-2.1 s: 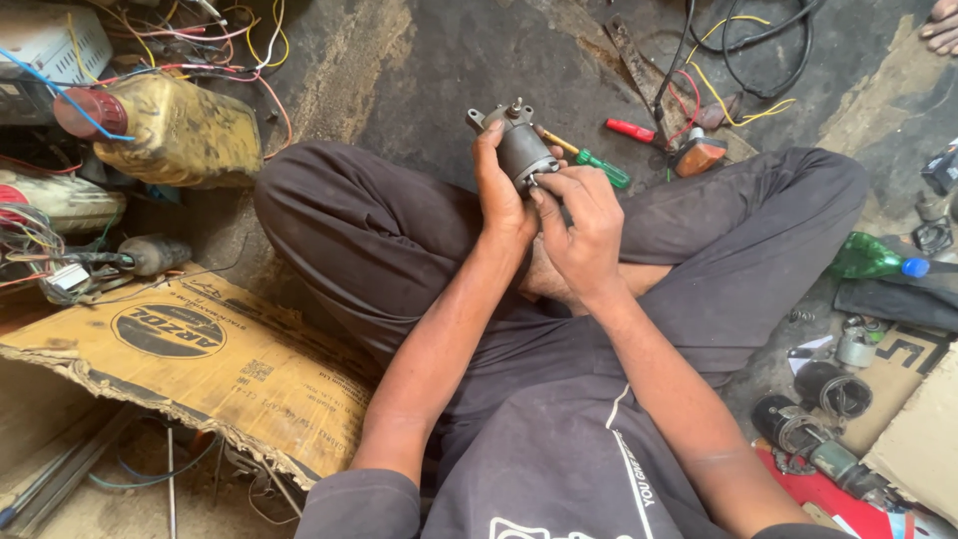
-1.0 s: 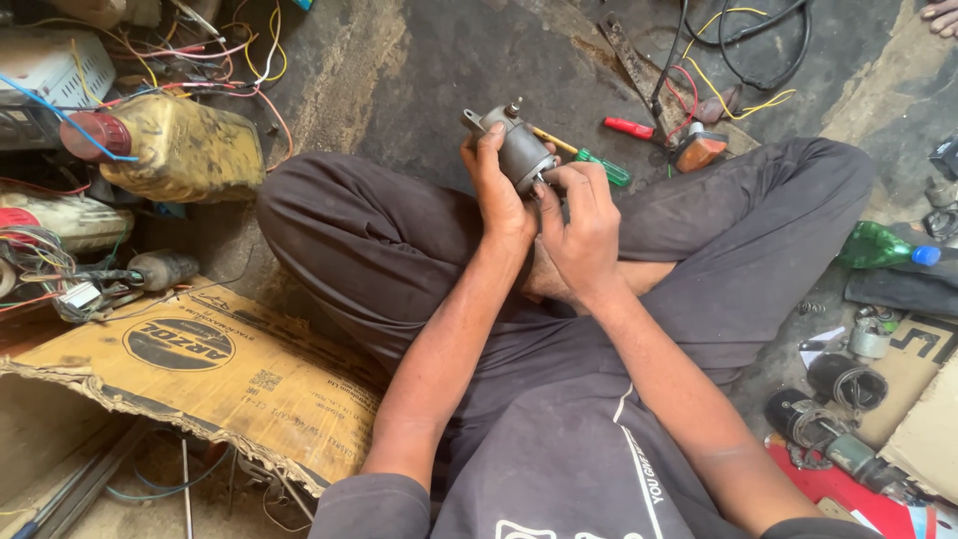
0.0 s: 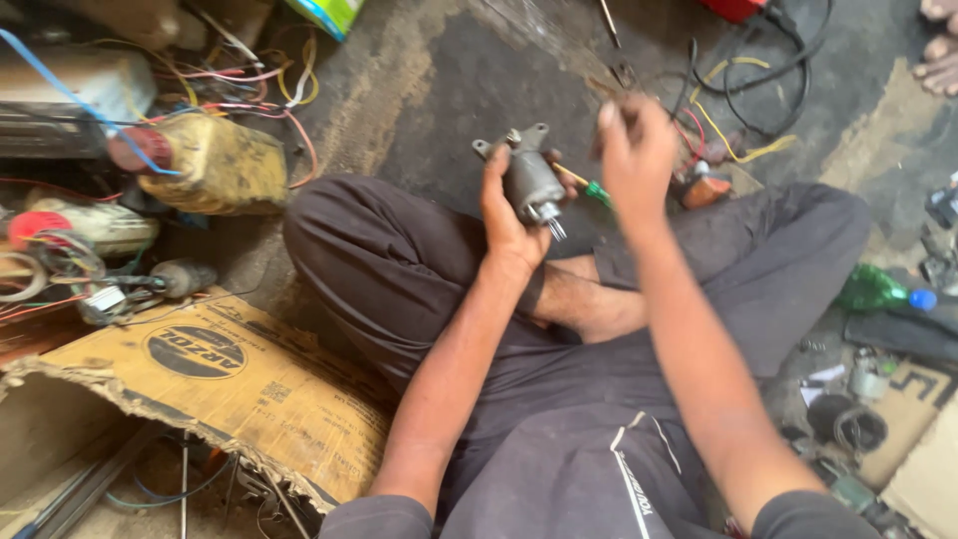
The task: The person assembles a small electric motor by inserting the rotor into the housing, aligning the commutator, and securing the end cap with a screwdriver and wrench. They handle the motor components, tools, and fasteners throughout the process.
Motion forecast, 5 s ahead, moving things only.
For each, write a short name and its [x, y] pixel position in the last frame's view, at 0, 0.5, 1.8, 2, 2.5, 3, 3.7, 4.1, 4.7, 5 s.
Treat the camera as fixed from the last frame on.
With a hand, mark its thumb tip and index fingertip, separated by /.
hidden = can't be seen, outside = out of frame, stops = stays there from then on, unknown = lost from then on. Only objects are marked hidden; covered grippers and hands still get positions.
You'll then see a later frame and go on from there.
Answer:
small grey electric starter motor: [530, 180] [538, 173] [521, 176] [524, 175] [536, 179] [552, 185] [543, 183] [544, 179] [549, 186] [548, 188]
long steel bolt: [609, 22] hidden [561, 215] [565, 214] [591, 217] [607, 215] [607, 207] [612, 201] [600, 216] [600, 215]
left hand: [499, 151]/[534, 141] [486, 146]/[546, 136] [502, 149]/[538, 153] [505, 151]/[536, 151] [523, 151]/[556, 156] [538, 157]/[572, 163] [527, 157]/[557, 153] [541, 160]/[544, 138] [555, 175]/[555, 155] [558, 174]/[567, 161]
right hand: [599, 105]/[602, 106] [594, 24]/outside [575, 249]/[576, 234] [578, 247]/[578, 232] [585, 237]/[587, 218] [596, 228]/[601, 209] [594, 217]/[603, 205] [604, 211]/[611, 204] [594, 224]/[607, 207] [600, 219]/[610, 211]

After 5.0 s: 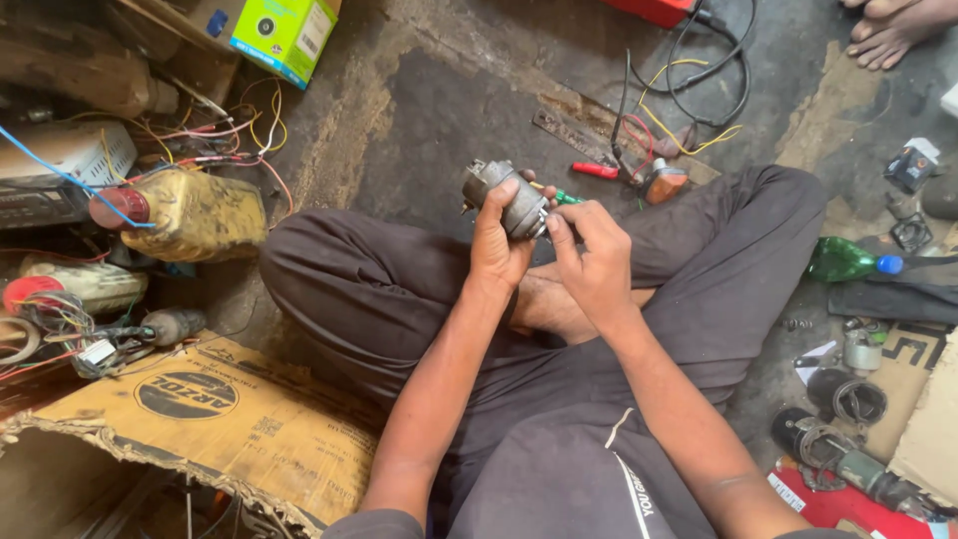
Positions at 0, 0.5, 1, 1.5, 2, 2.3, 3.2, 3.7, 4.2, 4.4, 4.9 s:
small grey electric starter motor: [506, 199] [508, 197] [507, 199] [505, 199] [507, 201] [508, 202] [502, 200] [496, 200] [488, 179] [529, 193] [570, 264]
long steel bolt: [543, 216] [546, 217] [543, 217] [539, 221] [536, 224] [538, 223] [539, 220] [532, 216] [523, 192] hidden hidden
left hand: [511, 184]/[521, 172] [511, 185]/[516, 169] [511, 185]/[522, 171] [505, 187]/[511, 166] [505, 190]/[514, 171] [506, 189]/[514, 170] [507, 188]/[517, 175] [493, 184]/[500, 170] [473, 171]/[486, 158] [513, 172]/[539, 171] [555, 256]/[589, 222]
right hand: [550, 220]/[558, 211] [549, 225]/[558, 209] [549, 222]/[553, 215] [544, 232]/[549, 217] [541, 235]/[545, 218] [541, 232]/[548, 218] [544, 224]/[551, 215] [614, 195]/[618, 192] [772, 254]/[799, 257] [782, 264]/[790, 276] [724, 382]/[744, 374]

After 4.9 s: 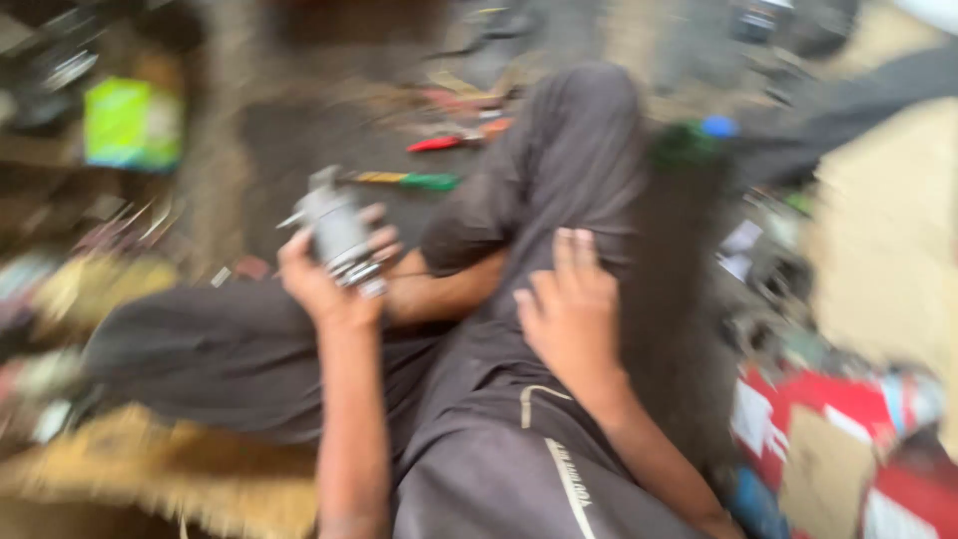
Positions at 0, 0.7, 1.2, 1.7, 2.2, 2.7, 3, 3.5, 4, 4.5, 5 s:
small grey electric starter motor: [337, 232] [459, 169] [404, 188] [440, 201] [400, 209] [382, 149] [356, 173] [352, 178] [361, 182] [367, 180] [371, 169]
ratchet wrench with socket extension: hidden [255, 305] [253, 308] [271, 334] [305, 381] [474, 223] [449, 233] [436, 227] [440, 231] [425, 226] [469, 219]
left hand: [307, 230]/[344, 190] [450, 162]/[444, 163] [387, 155]/[405, 164] [418, 179]/[435, 177] [379, 195]/[415, 184] [347, 129]/[404, 122] [324, 159]/[368, 168] [323, 168]/[360, 169] [334, 171]/[361, 188] [336, 168]/[370, 182] [346, 163]/[389, 154]
right hand: [522, 292]/[538, 277] [421, 119]/[414, 108] [195, 331]/[223, 297] [164, 334]/[187, 329] [259, 339]/[273, 382] [454, 161]/[430, 222] [417, 258]/[415, 240] [407, 256]/[403, 218] [428, 249]/[415, 218] [419, 257]/[397, 234] [454, 236]/[458, 232]

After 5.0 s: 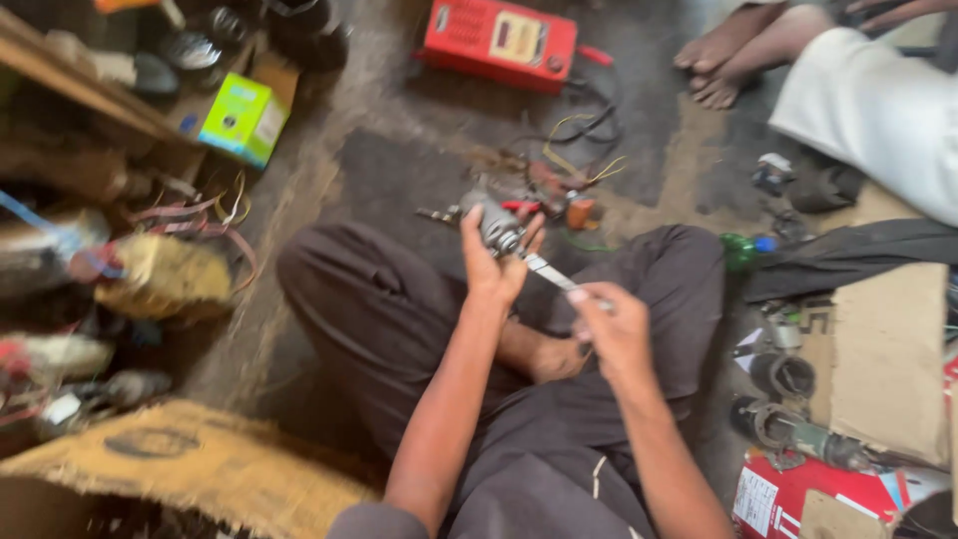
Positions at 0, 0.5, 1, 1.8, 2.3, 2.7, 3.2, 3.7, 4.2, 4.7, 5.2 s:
ratchet wrench with socket extension: [569, 286] [570, 302] [560, 303] [563, 306] [555, 292] [561, 301] [566, 316] [565, 310] [561, 307] [557, 309] [558, 318]
left hand: [475, 212]/[512, 214] [500, 212]/[519, 211] [502, 213]/[520, 212] [513, 216]/[524, 214] [514, 216]/[526, 214] [513, 216]/[528, 220] stops
right hand: [574, 298]/[573, 294] [560, 301]/[566, 291] [553, 301]/[557, 290] [554, 306]/[555, 286] [553, 304]/[545, 287] [547, 310]/[544, 283] [545, 308]/[541, 283] [552, 311]/[552, 277] [552, 309]/[558, 268] [536, 317]/[537, 285] [540, 314]/[549, 279]

